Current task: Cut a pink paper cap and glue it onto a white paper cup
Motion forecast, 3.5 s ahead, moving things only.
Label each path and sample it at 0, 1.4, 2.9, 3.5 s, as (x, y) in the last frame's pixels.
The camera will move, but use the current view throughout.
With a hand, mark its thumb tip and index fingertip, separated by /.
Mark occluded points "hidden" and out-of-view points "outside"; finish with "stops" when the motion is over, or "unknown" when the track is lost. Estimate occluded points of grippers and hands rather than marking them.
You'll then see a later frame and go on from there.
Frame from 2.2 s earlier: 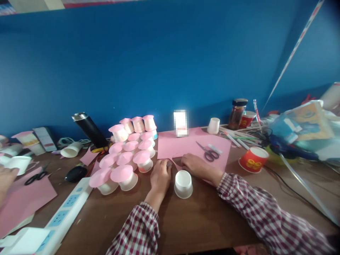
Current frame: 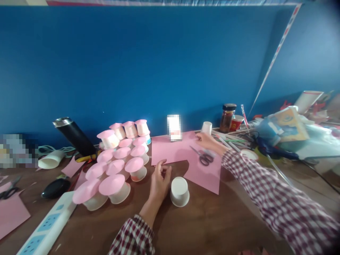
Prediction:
white glue stick: hidden (166, 154) (171, 160) (198, 141)
left hand: (171, 167)/(167, 160) (164, 162)/(163, 159) (164, 164)/(168, 161) (166, 168)/(170, 162)

